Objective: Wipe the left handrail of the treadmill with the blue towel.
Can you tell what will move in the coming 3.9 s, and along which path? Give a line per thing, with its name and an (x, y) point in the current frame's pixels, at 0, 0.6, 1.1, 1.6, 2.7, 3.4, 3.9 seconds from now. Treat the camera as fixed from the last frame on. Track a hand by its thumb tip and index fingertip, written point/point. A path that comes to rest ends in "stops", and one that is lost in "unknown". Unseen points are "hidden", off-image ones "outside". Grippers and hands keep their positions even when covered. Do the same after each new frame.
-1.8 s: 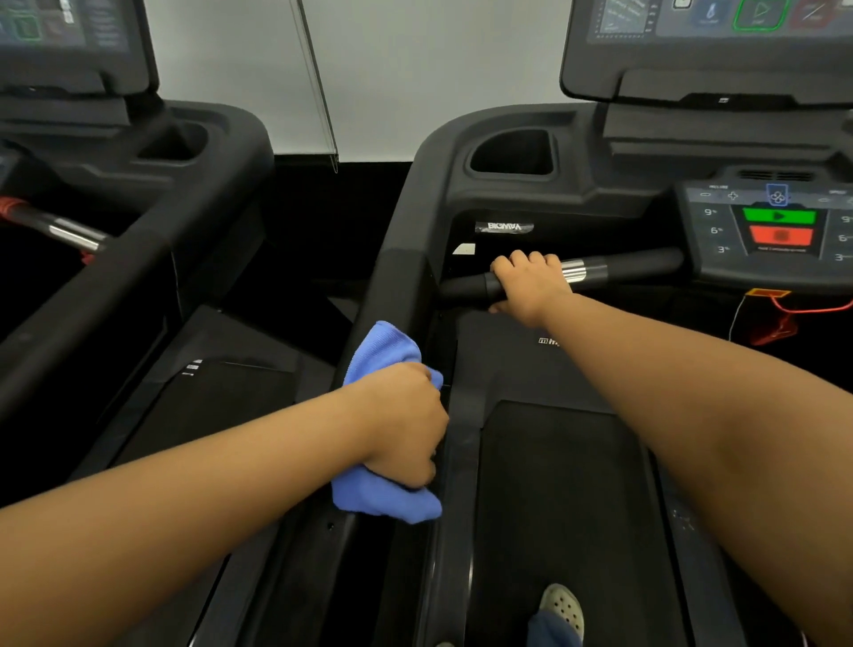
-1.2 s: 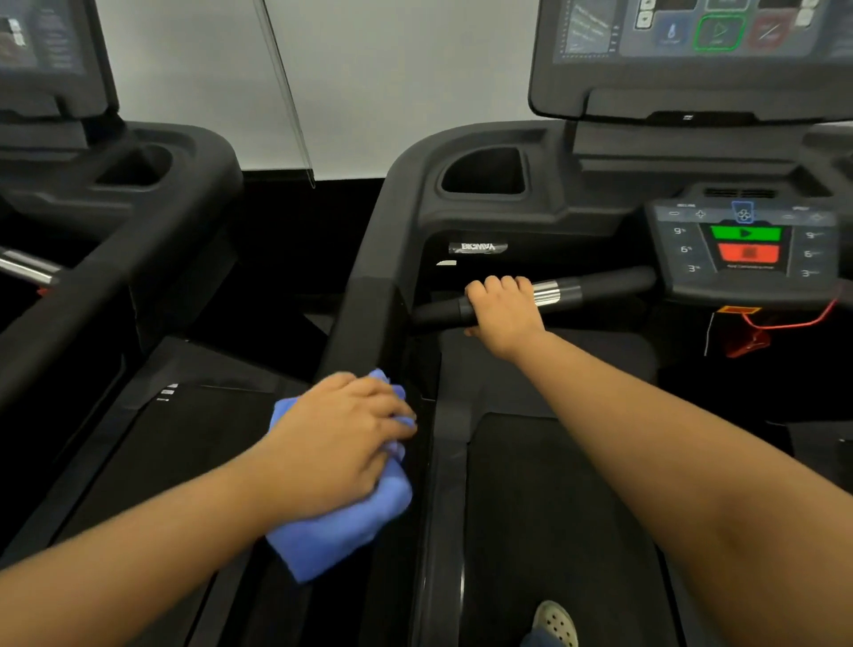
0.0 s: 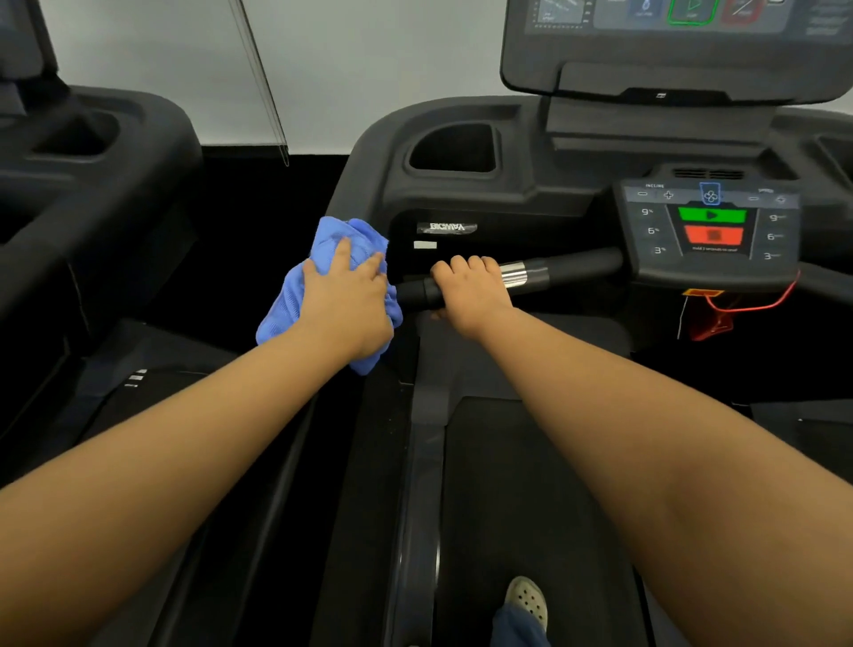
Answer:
blue towel: (333, 291) (299, 464) (215, 639) (286, 415) (296, 347) (264, 436) (253, 476)
left hand: (386, 305)/(385, 274) (346, 491)/(345, 499) outside/(286, 557) (337, 400)/(351, 342) (310, 334)/(333, 293) (143, 556)/(215, 545) (167, 563)/(221, 590)
right hand: (432, 309)/(438, 269) (434, 310)/(445, 272) (426, 314)/(439, 275) (435, 304)/(433, 272) (277, 287)/(294, 258) (231, 417)/(244, 445) (211, 471)/(215, 467)

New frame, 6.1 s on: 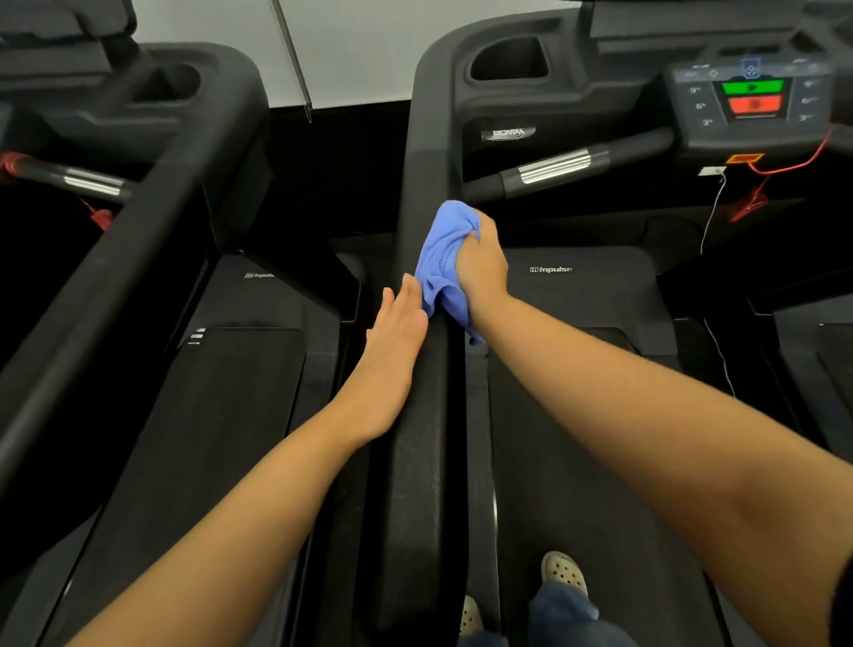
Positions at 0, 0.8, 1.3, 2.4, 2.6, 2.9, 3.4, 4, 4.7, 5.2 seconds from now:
blue towel: (448, 264) (463, 552) (420, 530) (464, 238) (466, 236) (461, 291) (466, 454) (455, 410) (459, 284) (461, 229)
left hand: (424, 297)/(418, 263) (422, 312)/(415, 272) (425, 296)/(419, 271) (454, 325)/(429, 276) (453, 320)/(434, 269) (448, 325)/(435, 270) (448, 322)/(433, 269) (410, 309)/(411, 267) (467, 335)/(459, 277) (460, 324)/(444, 261)
right hand: (463, 225)/(461, 212) (461, 511)/(472, 456) (410, 466)/(442, 384) (462, 206)/(457, 206) (460, 210)/(460, 212) (463, 266)/(453, 262) (462, 448)/(456, 423) (424, 382)/(413, 326) unknown

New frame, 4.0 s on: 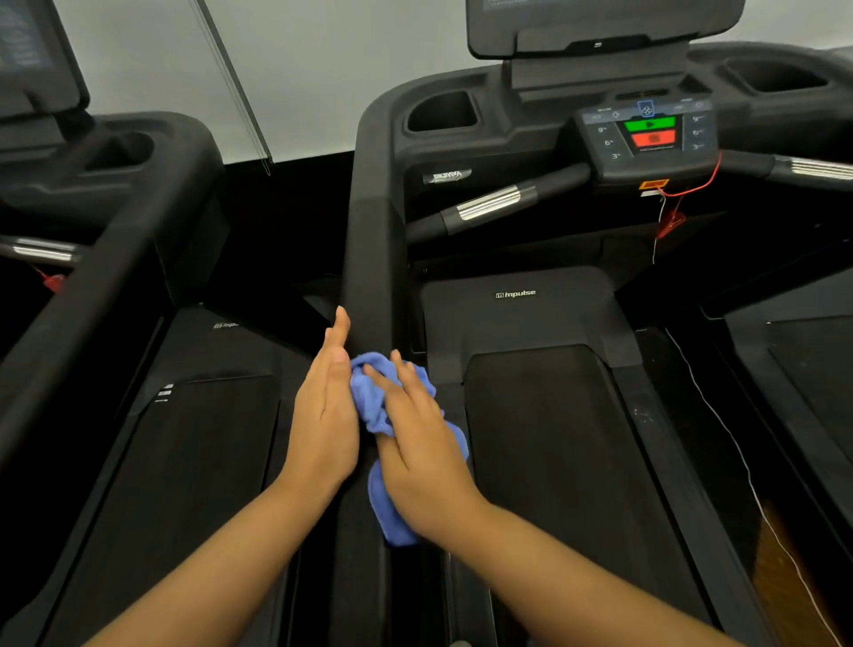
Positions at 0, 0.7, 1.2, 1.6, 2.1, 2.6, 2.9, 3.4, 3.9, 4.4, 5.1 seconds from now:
blue towel: (400, 440) (405, 318) (408, 266) (387, 296) (368, 342) (387, 351) (375, 431) (359, 444) (384, 268) (379, 206) (368, 313)
left hand: (348, 347)/(347, 307) (405, 366)/(396, 312) (397, 356)/(379, 299) (336, 345)/(305, 289) (403, 338)/(332, 331) (399, 339)/(385, 286) (373, 423)/(348, 355) (330, 422)/(355, 427) (339, 250)/(349, 254) (352, 186)/(352, 184) (355, 281)/(369, 273)

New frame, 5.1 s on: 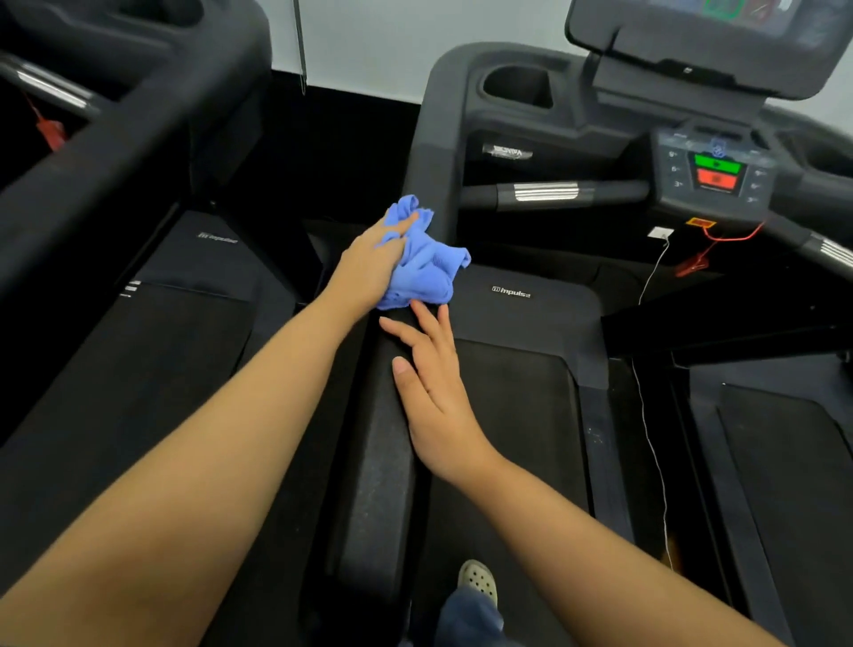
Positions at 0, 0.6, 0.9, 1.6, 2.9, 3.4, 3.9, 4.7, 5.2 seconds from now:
blue towel: (418, 260) (406, 343) (405, 379) (627, 402) (845, 336) (766, 266) (784, 277) outside outside
left hand: (419, 223)/(430, 220) (396, 299)/(406, 313) (392, 338)/(372, 299) (637, 339)/(596, 363) (844, 310)/(814, 273) (803, 240)/(752, 245) (790, 238)/(786, 240) outside outside
right hand: (399, 358)/(379, 320) (396, 379)/(415, 389) (412, 385)/(456, 400) (710, 307)/(661, 279) (850, 301)/(836, 287) (772, 236)/(772, 232) (791, 248)/(820, 239) outside outside

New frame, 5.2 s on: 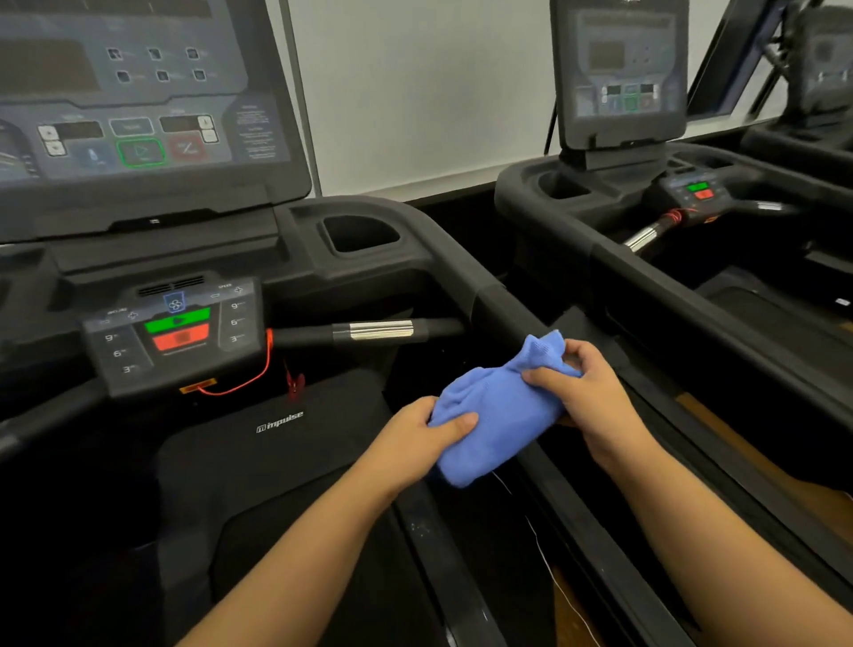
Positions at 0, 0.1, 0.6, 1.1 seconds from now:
blue towel: (501, 411) (526, 407) (595, 392) (586, 406)
left hand: (473, 413)/(465, 419) (496, 409)/(487, 419) (570, 393)/(558, 416) (563, 403)/(540, 398)
right hand: (524, 369)/(539, 346) (546, 367)/(563, 339) (620, 344)/(636, 329) (622, 367)/(602, 354)

